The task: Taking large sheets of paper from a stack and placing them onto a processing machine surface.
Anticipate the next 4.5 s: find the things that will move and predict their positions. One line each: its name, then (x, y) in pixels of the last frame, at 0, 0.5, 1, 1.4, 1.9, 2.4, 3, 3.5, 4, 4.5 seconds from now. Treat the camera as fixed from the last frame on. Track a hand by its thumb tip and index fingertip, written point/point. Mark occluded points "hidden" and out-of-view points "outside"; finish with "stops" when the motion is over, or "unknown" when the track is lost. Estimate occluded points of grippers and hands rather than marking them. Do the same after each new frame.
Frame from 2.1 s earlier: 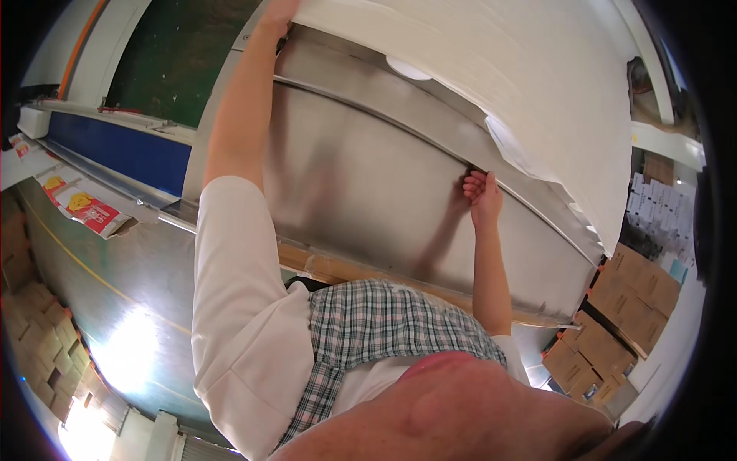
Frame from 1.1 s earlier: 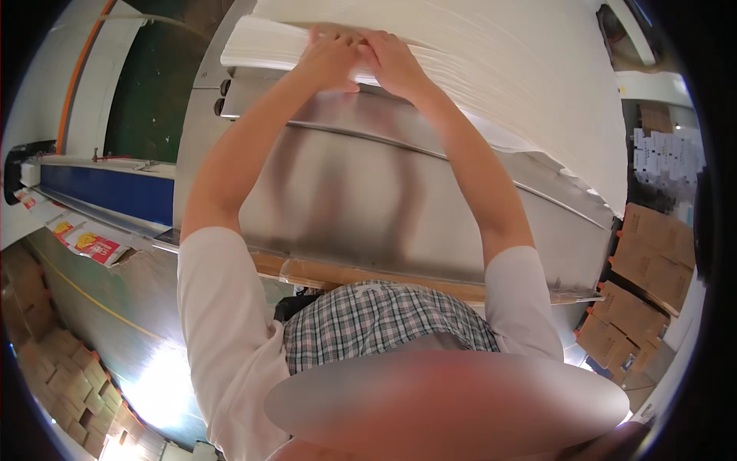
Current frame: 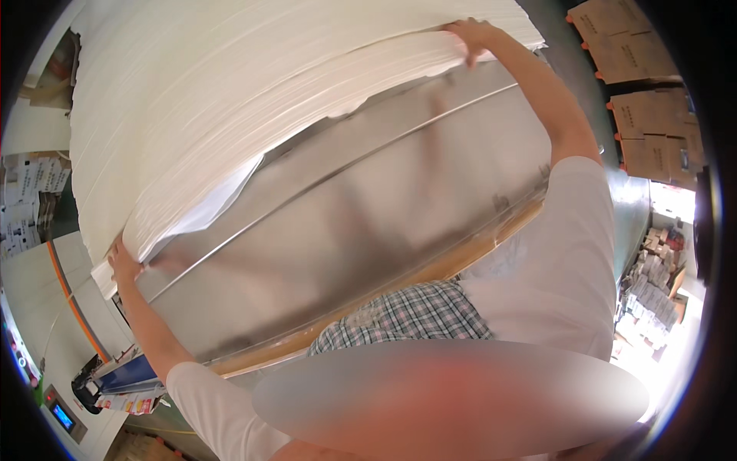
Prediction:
long bundle of white paper sheets: (263, 121) (289, 120) (271, 173) (330, 279) (325, 274) (300, 228) (289, 236) (241, 264) (236, 268) (281, 268)
left hand: (140, 273)/(117, 238) (138, 270)/(119, 250) (108, 305)/(86, 298) (183, 355)/(164, 349) (178, 357)/(167, 334) (159, 312)/(157, 300) (204, 307)/(200, 305) (148, 331)/(138, 327) (155, 286)/(154, 285) (156, 339)/(157, 342)
right hand: (471, 67)/(441, 27) (503, 48)/(493, 25) (566, 43)/(565, 19) (553, 133)/(552, 113) (556, 133)/(539, 112) (524, 89)/(514, 85) (384, 190)/(371, 184) (309, 248)/(289, 247) (300, 248)/(286, 243) (386, 202)/(370, 191)

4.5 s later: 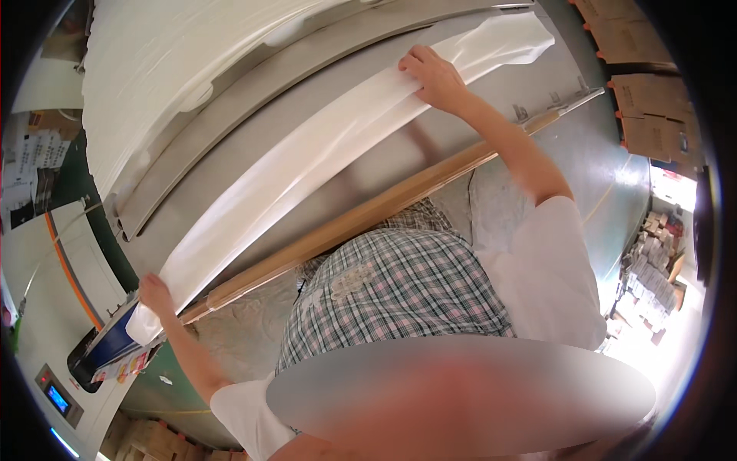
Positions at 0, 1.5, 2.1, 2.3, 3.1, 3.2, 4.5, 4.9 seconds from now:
long bundle of white paper sheets: (309, 156) (360, 109) (344, 181) (321, 196) (292, 207) (285, 218) (158, 322) (78, 355)
left hand: (151, 272)/(153, 278) (185, 229)/(174, 234) (247, 209)/(239, 196) (334, 184)/(323, 162) (346, 197)/(327, 165) (346, 195)/(328, 163) (258, 233)/(237, 216) (111, 208)/(112, 205)
right hand: (420, 84)/(406, 69) (503, 12)/(508, 7) (482, 94)/(473, 81) (458, 115)/(443, 100) (421, 118)/(430, 125) (430, 112)/(436, 122) (265, 190)/(266, 193) (306, 81)/(300, 99)

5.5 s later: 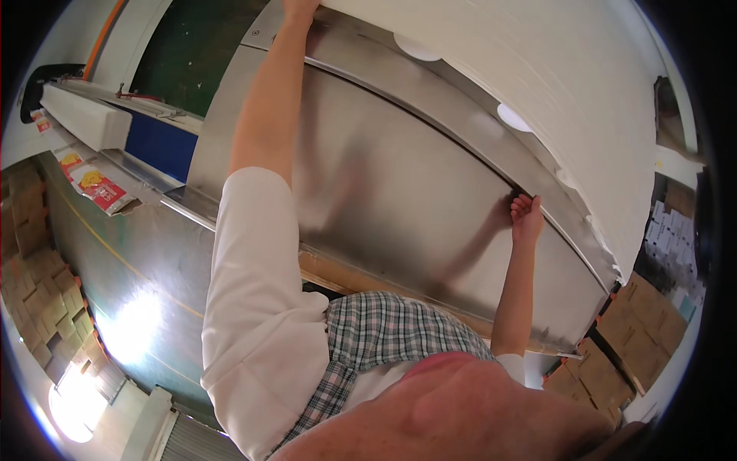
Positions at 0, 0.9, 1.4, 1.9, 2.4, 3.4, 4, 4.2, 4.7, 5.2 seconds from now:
long bundle of white paper sheets: hidden (529, 119) (524, 120) (546, 136) (566, 175) (574, 262) (479, 289) (480, 272) (503, 259) (497, 248)
left hand: outside (421, 86)/(443, 44) (414, 82)/(440, 46) (381, 53)/(408, 11) (320, 40)/outside (297, 51)/(310, 9) (236, 191)/(244, 158) (245, 155)/(259, 131) (415, 208)/(428, 197) (390, 196)/(383, 180)
right hand: (539, 197)/(522, 195) (524, 196)/(511, 196) (484, 68)/(482, 68) (583, 184)/(588, 174) (607, 269)/(618, 244) (615, 323)/(625, 318) (566, 329)/(574, 315) (580, 315)/(578, 296) (584, 281)/(586, 268) (512, 272)/(515, 259)

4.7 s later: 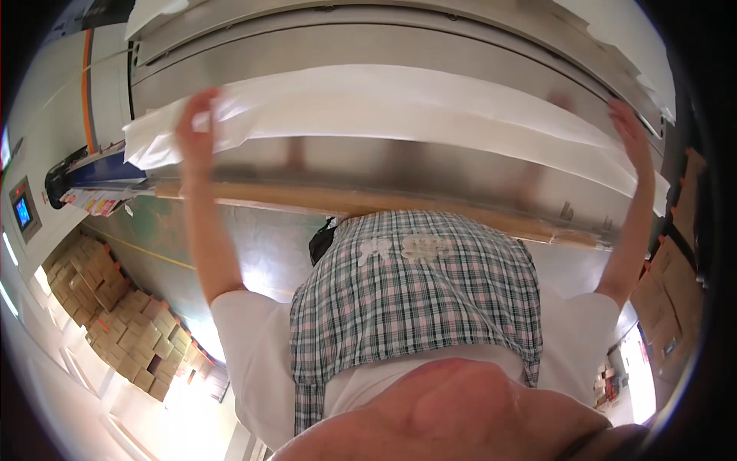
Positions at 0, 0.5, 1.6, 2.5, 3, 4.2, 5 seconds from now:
long bundle of white paper sheets: (403, 104) (393, 72) (327, 70) (352, 95) (400, 84) (550, 146) (353, 120)
left hand: (219, 105)/(222, 90) (234, 106)/(226, 98) (142, 126)/(138, 119) (142, 129)/(142, 131) (198, 102)/(193, 100) unknown
right hand: (619, 131)/(614, 109) (423, 115)/(413, 94) (286, 102)/(274, 99) (480, 127)/(476, 109) (572, 135)/(573, 113) (668, 166)/(668, 165) (592, 153)/(586, 135)

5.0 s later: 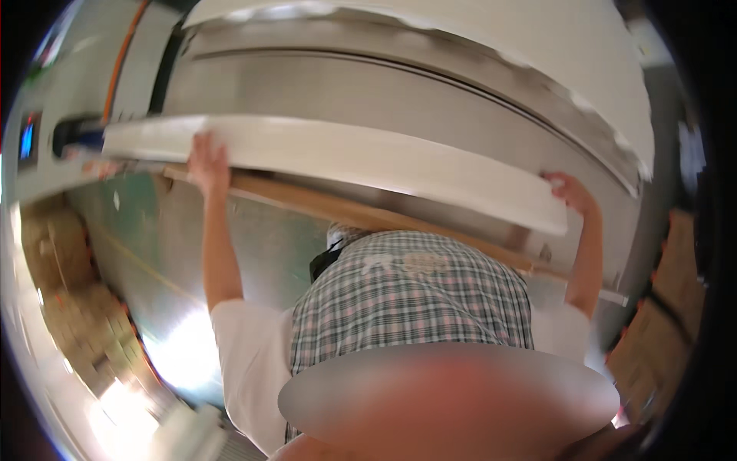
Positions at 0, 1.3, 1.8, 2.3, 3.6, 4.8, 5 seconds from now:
long bundle of white paper sheets: (340, 153) (66, 116) (66, 116) (66, 116) (66, 116) hidden hidden
long bundle of white paper sheets: hidden hidden hidden hidden (325, 1) (470, 44) (473, 43)
left hand: (217, 145)/(203, 132) (85, 252)/(87, 250) (165, 26)/(168, 21) (195, 7)/(203, 2) (256, 30)/outside (216, 41)/(223, 8) (217, 34)/(219, 11)
right hand: (552, 191)/(547, 178) (377, 78)/(376, 83) (406, 59)/(396, 73) (406, 62)/(396, 78) outside (623, 163)/(627, 131) (618, 148)/(625, 130)

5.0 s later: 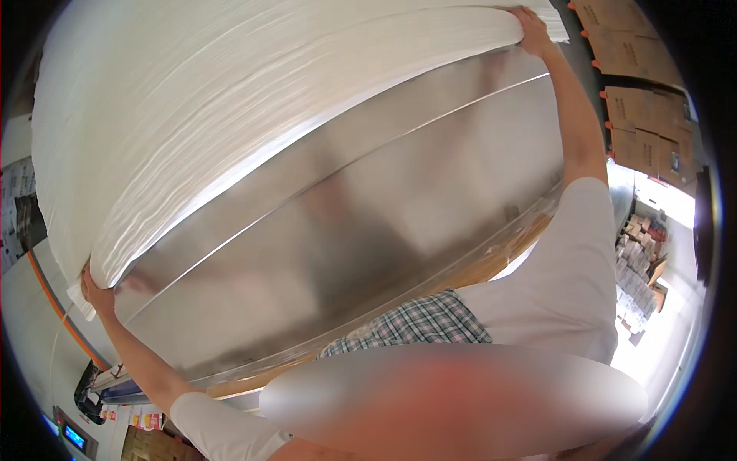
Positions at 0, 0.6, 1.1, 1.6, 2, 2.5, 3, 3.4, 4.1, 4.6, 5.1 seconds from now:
long bundle of white paper sheets: (282, 98) (269, 198) (338, 307) (328, 284) (307, 253) (299, 291) (236, 307) (197, 346) (213, 316) (269, 297) (308, 265)
left hand: (105, 277)/(86, 263) (81, 334)/(62, 335) (183, 373)/(167, 369) (173, 371)/(159, 344) (146, 335)/(143, 323) (297, 319)/(290, 311) (161, 360)/(150, 363) (140, 379)/(130, 379) (138, 325)/(136, 323) (147, 357)/(147, 357) (178, 330)/(177, 326)
right hand: (513, 37)/(508, 12) (595, 57)/(602, 34) (559, 156)/(560, 139) (565, 138)/(546, 115) (549, 107)/(531, 96) (292, 290)/(275, 289) (276, 307)/(269, 313) (244, 323)/(237, 328) (256, 312)/(243, 315) (404, 224)/(395, 219) (549, 110)/(549, 98)

